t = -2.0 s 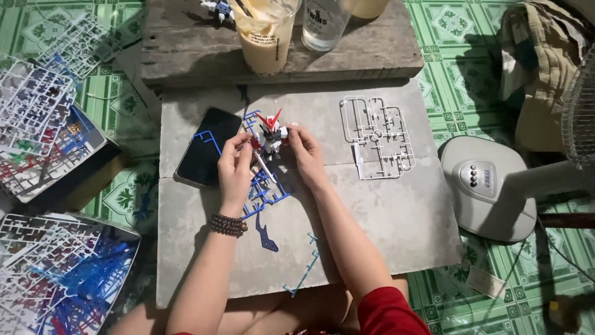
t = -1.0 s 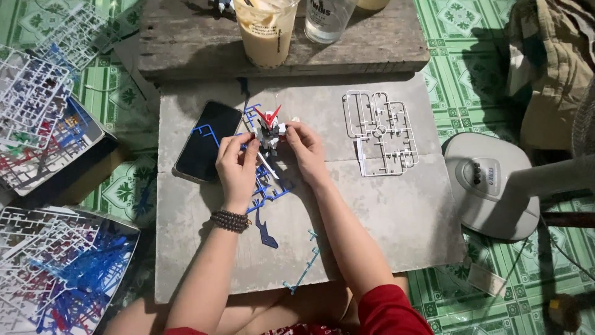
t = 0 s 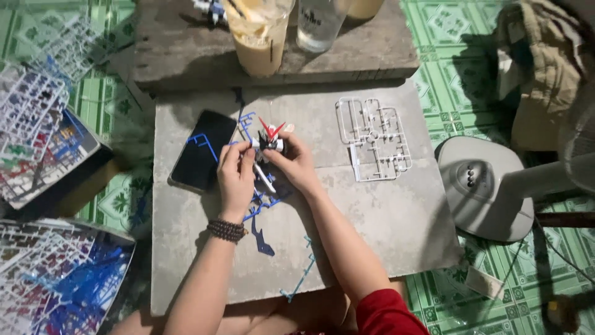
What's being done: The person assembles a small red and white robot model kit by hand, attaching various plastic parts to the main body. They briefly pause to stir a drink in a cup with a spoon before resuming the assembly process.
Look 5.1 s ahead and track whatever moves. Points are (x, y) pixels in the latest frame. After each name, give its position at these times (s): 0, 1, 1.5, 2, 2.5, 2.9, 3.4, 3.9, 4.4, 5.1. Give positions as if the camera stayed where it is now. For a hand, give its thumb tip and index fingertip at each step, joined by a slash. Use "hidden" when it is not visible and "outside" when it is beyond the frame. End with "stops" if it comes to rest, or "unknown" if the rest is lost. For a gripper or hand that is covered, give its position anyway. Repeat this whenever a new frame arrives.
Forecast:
red and white robot model: (268, 144) (274, 143) (274, 146) (309, 146) (309, 158) (317, 150) (320, 151) (317, 151) (314, 152) (313, 162)
blue plastic sprue: (260, 191) (260, 191) (260, 191) (260, 191) (260, 191) (260, 191) (257, 172) (247, 175) stops
left hand: (250, 148)/(252, 147) (258, 150)/(259, 146) (265, 150)/(260, 142) (250, 185)/(245, 161) (211, 213)/(209, 193) (289, 179)/(292, 167) (309, 180)/(304, 165) (291, 160)/(282, 107) (294, 156)/(283, 107) (223, 184)/(201, 162)
right hand: (266, 155)/(273, 136) (273, 155)/(278, 136) (271, 155)/(276, 130) (301, 149)/(315, 126) (302, 157)/(319, 122) (311, 155)/(314, 127) (306, 159)/(310, 126) (304, 157)/(313, 122) (305, 157)/(314, 121) (320, 160)/(331, 121)

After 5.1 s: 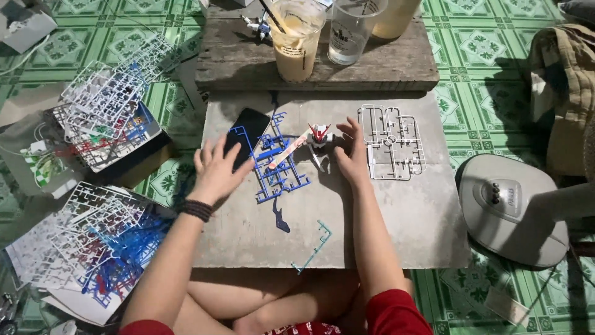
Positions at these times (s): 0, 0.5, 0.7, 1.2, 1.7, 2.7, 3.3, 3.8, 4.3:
blue plastic sprue: (274, 163) (278, 162) (285, 161) (290, 177) (294, 175) stops
smartphone: (247, 135) (247, 135) (247, 135) (247, 135) (248, 134) (227, 158) stops
small teal sprue piece: (317, 248) (317, 248) (317, 248) (317, 248) (317, 248) (317, 248) (317, 274) (297, 252) hidden
left hand: (254, 163)/(239, 146) (251, 174)/(265, 151) (257, 169)/(271, 163) (258, 179)/(279, 162) (249, 163)/(231, 128) (293, 227)/(289, 198) (290, 276)/(304, 260) (273, 258)/(276, 237) (254, 222)/(260, 223)
right hand: (337, 151)/(347, 117) (342, 149)/(349, 120) (345, 148)/(348, 121) (343, 150)/(340, 123) (345, 151)/(340, 121) (333, 205)/(334, 190) (317, 266)/(314, 257) (299, 247)/(294, 251) (332, 234)/(326, 223)

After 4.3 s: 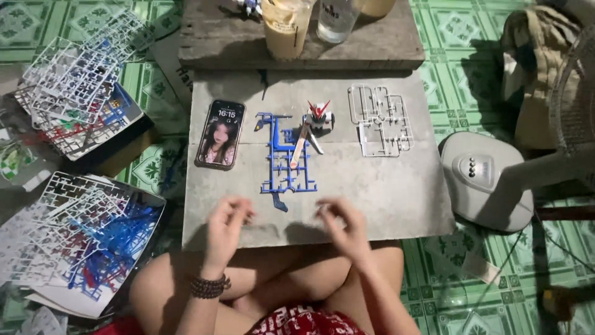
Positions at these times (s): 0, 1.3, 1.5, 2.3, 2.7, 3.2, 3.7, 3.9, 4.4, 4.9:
left hand: (244, 203)/(250, 204) (248, 124)/(234, 102) (250, 123)/(238, 112) (231, 166)/(215, 148) (238, 179)/(217, 153) (231, 180)/(211, 157) (228, 181)/(214, 161) (227, 181)/(212, 161) (228, 181)/(211, 161) (227, 179)/(210, 157)
right hand: (323, 211)/(317, 200) (330, 201)/(324, 196) (330, 201)/(323, 196) (332, 199)/(326, 195) (332, 198)/(325, 194) (267, 317)/(258, 319) (264, 299)/(256, 297) (263, 296)/(260, 299) stops

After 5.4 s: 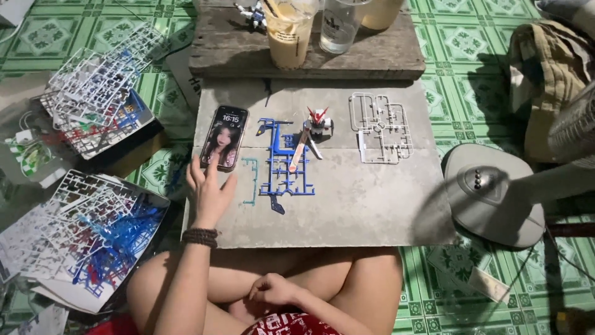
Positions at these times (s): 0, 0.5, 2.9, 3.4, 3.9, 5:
plastic cup of milky drink: (290, 32) (290, 32) (279, 32) (271, 34) (300, 254) (308, 237)
long metal spoon: (271, 7) (271, 7) (271, 7) (268, 138) (265, 264) (257, 267)
left hand: (234, 177)/(217, 156) (239, 160)/(212, 133) (310, 294)/(326, 303) (269, 274)/(284, 265) (256, 271)/(233, 249) (245, 264)/(239, 253)
right hand: (257, 298)/(253, 300) (258, 298)/(252, 300) (273, 35)/(310, 7) (276, 42)/outside (294, 259)/(330, 184) (289, 266)/(338, 213)

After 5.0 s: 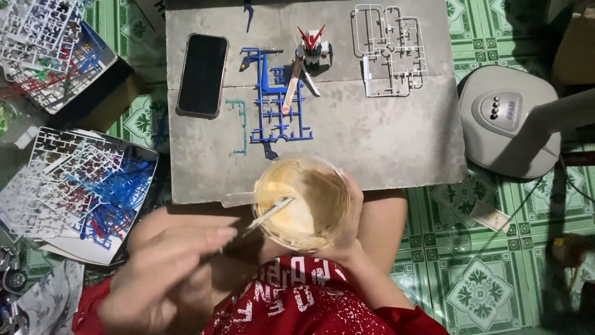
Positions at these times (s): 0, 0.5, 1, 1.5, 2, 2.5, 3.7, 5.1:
plastic cup of milky drink: (302, 205) (307, 204) (310, 196) (310, 214) (310, 240) (310, 267) (326, 201) hidden
long metal spoon: (253, 226) (247, 240) (259, 238) (230, 219) (191, 244) (193, 215) (298, 246) hidden
left hand: (211, 267)/(205, 249) (202, 274)/(192, 254) (218, 253)/(192, 238) (147, 218)/(135, 204) (106, 253)/(115, 220) outside (252, 287)/(261, 274) outside
right hand: (283, 234)/(339, 174) (284, 230)/(346, 176) (286, 225)/(351, 176) (283, 232)/(342, 183) unknown

